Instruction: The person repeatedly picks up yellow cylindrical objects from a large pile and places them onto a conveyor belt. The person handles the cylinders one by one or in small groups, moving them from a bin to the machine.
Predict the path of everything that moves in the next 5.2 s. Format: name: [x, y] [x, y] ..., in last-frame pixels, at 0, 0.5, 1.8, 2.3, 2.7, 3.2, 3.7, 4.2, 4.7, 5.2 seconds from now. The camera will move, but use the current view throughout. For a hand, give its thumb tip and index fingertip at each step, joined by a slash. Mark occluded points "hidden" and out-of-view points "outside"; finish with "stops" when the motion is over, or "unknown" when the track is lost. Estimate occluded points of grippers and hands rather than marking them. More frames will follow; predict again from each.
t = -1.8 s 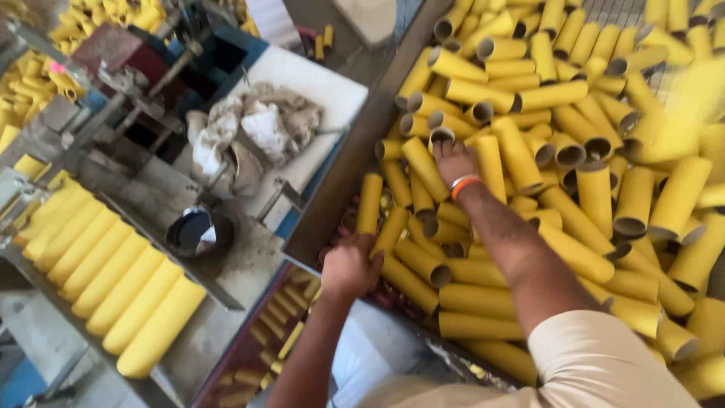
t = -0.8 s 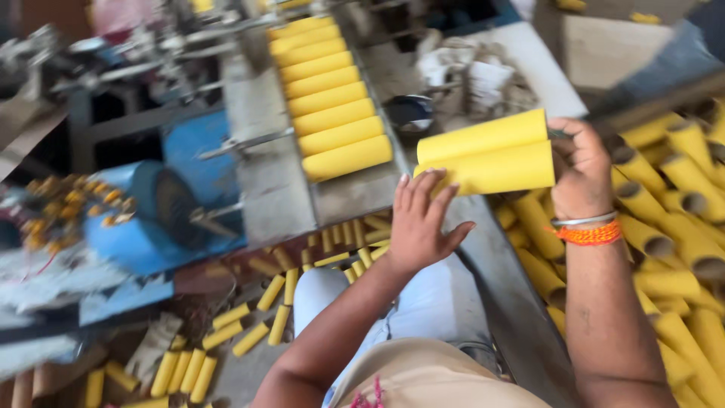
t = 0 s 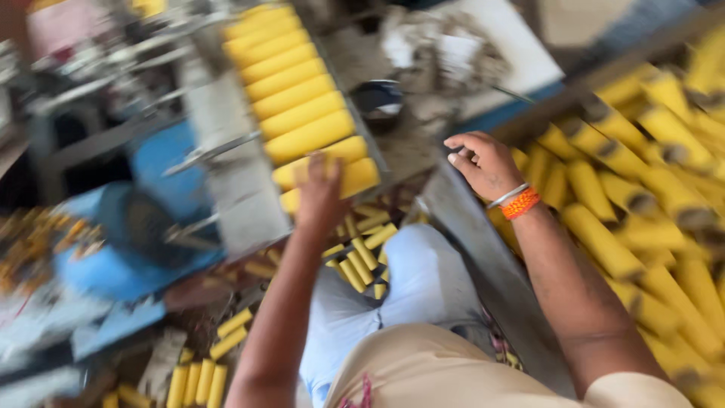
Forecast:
pair of yellow cardboard tubes: [326, 176] [306, 147] stops
pair of yellow cardboard tubes: hidden [496, 175] [517, 203] [516, 203] [507, 207] [504, 211] [506, 205] [465, 155] [365, 176] [356, 184]
left hand: [356, 199]/[339, 155] [508, 198]/[506, 172] [506, 215]/[491, 205] [499, 212]/[484, 207] [495, 209]/[483, 203] [490, 209]/[482, 205] [486, 210]/[480, 205] [427, 222]/[409, 194] [385, 212]/[362, 175] [384, 216]/[362, 179]
right hand: [455, 160]/[453, 147] [500, 192]/[497, 170] [535, 203]/[533, 181] [534, 205]/[543, 193] [516, 214]/[516, 203] [515, 215]/[518, 201] [513, 212]/[512, 197] [525, 141]/[539, 114] [406, 151]/[409, 129] [395, 158]/[396, 138]

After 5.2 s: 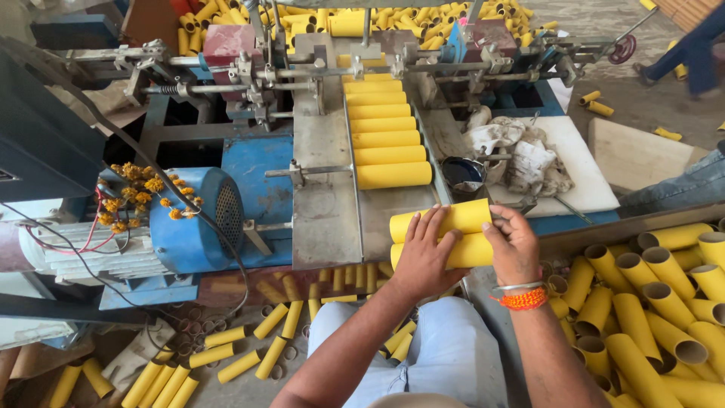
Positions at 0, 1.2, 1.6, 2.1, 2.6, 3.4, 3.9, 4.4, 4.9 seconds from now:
pair of yellow cardboard tubes: [444, 236] [434, 224] [435, 228] [440, 230] [438, 232] [437, 231] [405, 164] [396, 167] [387, 134]
left hand: [464, 272]/[458, 232] [458, 263]/[452, 217] [85, 141]/outside [30, 151]/outside [30, 155]/outside [32, 154]/outside [391, 196]/[385, 141] [383, 176]/[390, 157] [562, 265]/[574, 245]
right hand: [485, 225]/[490, 208] [473, 216]/[478, 203] [477, 219]/[482, 204] [485, 220]/[490, 206] [484, 223]/[488, 209] [481, 221]/[485, 208] [432, 152]/[433, 141] [487, 192]/[489, 179] [589, 312]/[590, 302]

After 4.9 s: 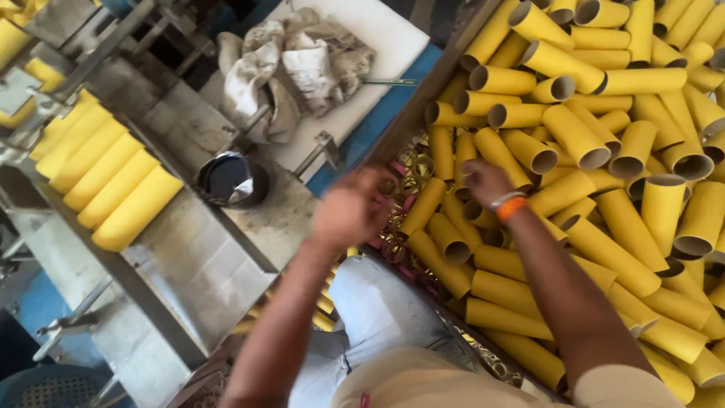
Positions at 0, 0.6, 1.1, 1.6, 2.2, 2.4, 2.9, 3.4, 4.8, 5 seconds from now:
pair of yellow cardboard tubes: hidden hidden [489, 141] [241, 205] [181, 211] [176, 218] [128, 193] [128, 193] hidden hidden
pair of yellow cardboard tubes: hidden hidden hidden hidden hidden hidden [471, 98] [411, 170] [136, 212] [136, 212]
pair of yellow cardboard tubes: hidden hidden hidden hidden hidden hidden hidden hidden [517, 173] [500, 167]
left hand: [386, 205]/[385, 176] [389, 213]/[386, 198] [412, 205]/[412, 188] [268, 259]/[208, 209] [200, 249]/[159, 219] [217, 228]/[189, 207] [421, 209]/[412, 190] [419, 239]/[373, 152] [431, 243]/[426, 221] [425, 246]/[420, 223]
right hand: [467, 179]/[464, 167] [434, 120]/[447, 114] [516, 128]/[508, 114] [273, 157]/[253, 139] [435, 210]/[429, 189] [508, 173]/[513, 153] [464, 138]/[472, 125] [463, 148]/[447, 138] [533, 204]/[524, 183] [517, 191]/[511, 183]

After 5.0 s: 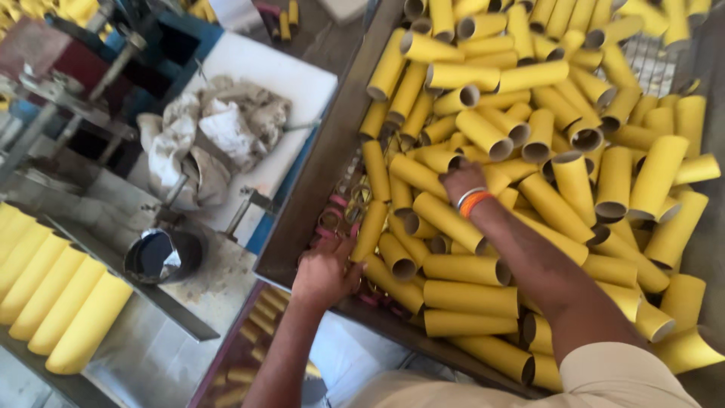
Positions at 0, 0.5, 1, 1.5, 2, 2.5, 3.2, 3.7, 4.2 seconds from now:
pair of yellow cardboard tubes: [428, 170] [329, 178] [115, 335] [141, 307] [82, 313] [82, 313] [82, 313] hidden hidden
pair of yellow cardboard tubes: hidden hidden hidden hidden [503, 127] [406, 160] [136, 330] [94, 321] [94, 321]
left hand: [362, 263]/[353, 242] [337, 270]/[290, 218] [170, 338]/[92, 294] [165, 341]/[106, 296] [296, 300]/[272, 273] [359, 283]/[330, 250] [180, 327]/[131, 306] [200, 289]/[175, 279] [361, 263]/[349, 246]
right hand: [450, 187]/[444, 181] [379, 172]/[365, 171] [150, 297]/[121, 305] [397, 239]/[392, 226] [487, 166]/[496, 137] [442, 147]/[454, 116] [138, 286]/[126, 280] [431, 209]/[433, 198] [421, 211]/[412, 202]

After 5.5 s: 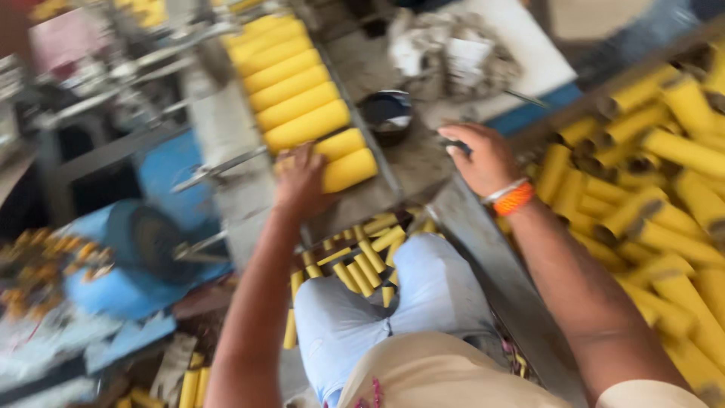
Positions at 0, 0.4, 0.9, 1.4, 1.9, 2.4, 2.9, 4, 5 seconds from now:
pair of yellow cardboard tubes: [334, 162] [307, 130] [307, 130] [307, 130] [307, 130] [307, 130] [307, 130] hidden hidden
pair of yellow cardboard tubes: hidden hidden hidden [528, 215] [659, 233] [673, 182] [467, 189] [325, 188] [326, 152]
pair of yellow cardboard tubes: hidden hidden hidden hidden hidden [554, 146] [306, 161] [301, 131] [301, 131]
left hand: [334, 198]/[318, 155] [446, 201]/[437, 171] [508, 200]/[508, 181] [499, 178]/[497, 172] [522, 170]/[514, 163] [546, 157]/[537, 151] [262, 155]/[260, 160] [341, 218]/[327, 180] [511, 222]/[503, 203]
right hand: [456, 150]/[449, 135] [538, 235]/[538, 211] [540, 259]/[535, 242] [542, 196]/[525, 195] [685, 270]/[668, 246] [712, 212]/outside [527, 185]/[536, 145] [417, 168]/[400, 154] [520, 197]/[527, 171]

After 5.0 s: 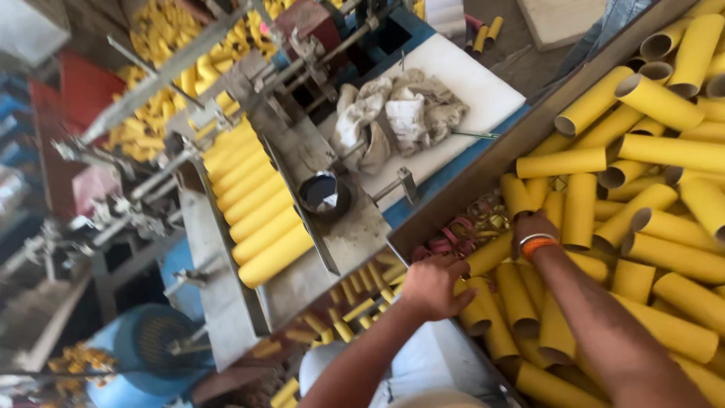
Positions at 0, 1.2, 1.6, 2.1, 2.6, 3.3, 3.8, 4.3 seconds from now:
pair of yellow cardboard tubes: [521, 202] [316, 274] [288, 270] [268, 260] [268, 260] [268, 260] [268, 260] hidden
pair of yellow cardboard tubes: hidden hidden hidden [487, 217] [468, 225] [362, 266] [291, 294] [286, 278]
left hand: [473, 291]/[464, 270] [357, 314]/[314, 266] [311, 295]/[288, 259] [446, 291]/[435, 259] [463, 268]/[455, 248] [379, 326]/[340, 285] [316, 322]/[284, 294] [312, 318]/[252, 292]
right hand: [513, 242]/[518, 212] [363, 240]/[351, 229] [327, 252]/[314, 249] [507, 223]/[531, 191] [478, 209]/[482, 186] [405, 238]/[403, 218] [309, 262]/[304, 247] [299, 279]/[292, 262]

